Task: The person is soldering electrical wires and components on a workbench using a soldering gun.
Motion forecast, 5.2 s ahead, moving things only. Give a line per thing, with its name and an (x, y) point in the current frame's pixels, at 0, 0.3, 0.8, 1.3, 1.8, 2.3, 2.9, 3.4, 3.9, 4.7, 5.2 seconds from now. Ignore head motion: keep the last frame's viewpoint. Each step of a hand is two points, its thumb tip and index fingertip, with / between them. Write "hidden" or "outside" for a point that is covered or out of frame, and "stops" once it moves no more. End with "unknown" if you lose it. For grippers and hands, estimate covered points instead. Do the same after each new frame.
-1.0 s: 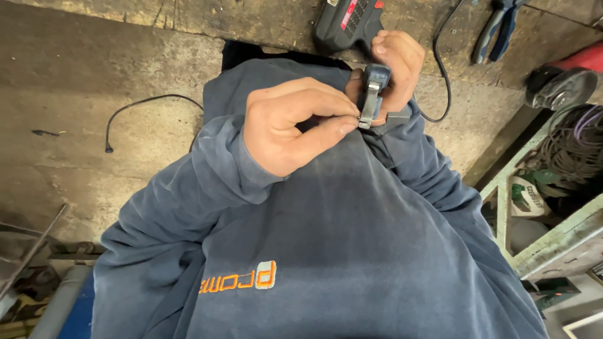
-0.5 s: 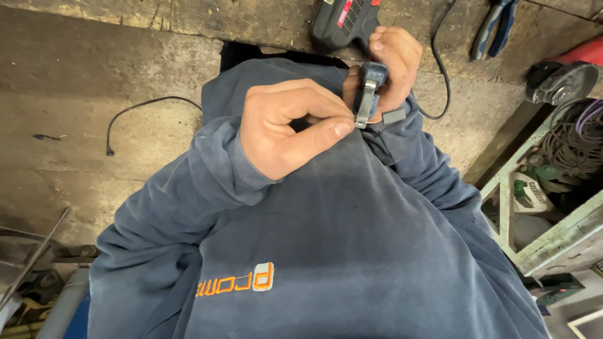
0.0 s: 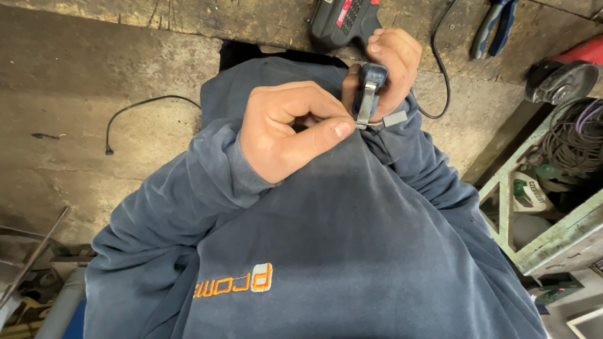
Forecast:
pliers with red and blue handles: (371, 82) (382, 78) (387, 78) (391, 84) (369, 95) (354, 96) (377, 73) (491, 31) (448, 37) stops
short wire with gray connector: (376, 123) (378, 127) (382, 130) (384, 138) (371, 131) (361, 127) (355, 99) (348, 104) (353, 112) (354, 122) (354, 126)
left hand: (343, 128)/(341, 128) (346, 132)/(348, 128) (352, 138)/(353, 130) (356, 146)/(357, 135) (345, 141)/(347, 130) (336, 136)/(337, 127) (331, 114)/(332, 105) (326, 114)/(326, 103) (332, 118)/(331, 107) (338, 125)/(339, 117) (333, 126)/(335, 116)
right hand: (357, 60)/(377, 46) (355, 61)/(376, 50) (363, 64)/(382, 49) (359, 68)/(373, 62) (347, 83)/(364, 74) (337, 80)/(353, 66) (336, 67)/(360, 32) (450, 31)/(464, 17) unknown

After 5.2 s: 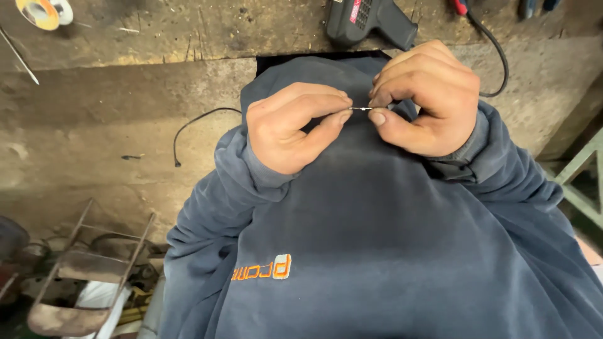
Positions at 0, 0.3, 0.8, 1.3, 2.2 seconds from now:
short wire with gray connector: (367, 109) (381, 126) (467, 156) (580, 181) outside
left hand: (345, 113)/(344, 103) (361, 132)/(366, 123) (451, 158)/(453, 152) (575, 187)/(584, 179) outside
right hand: (373, 105)/(383, 98) (392, 123)/(399, 116) (481, 156)/(473, 150) (576, 184)/(583, 179) outside

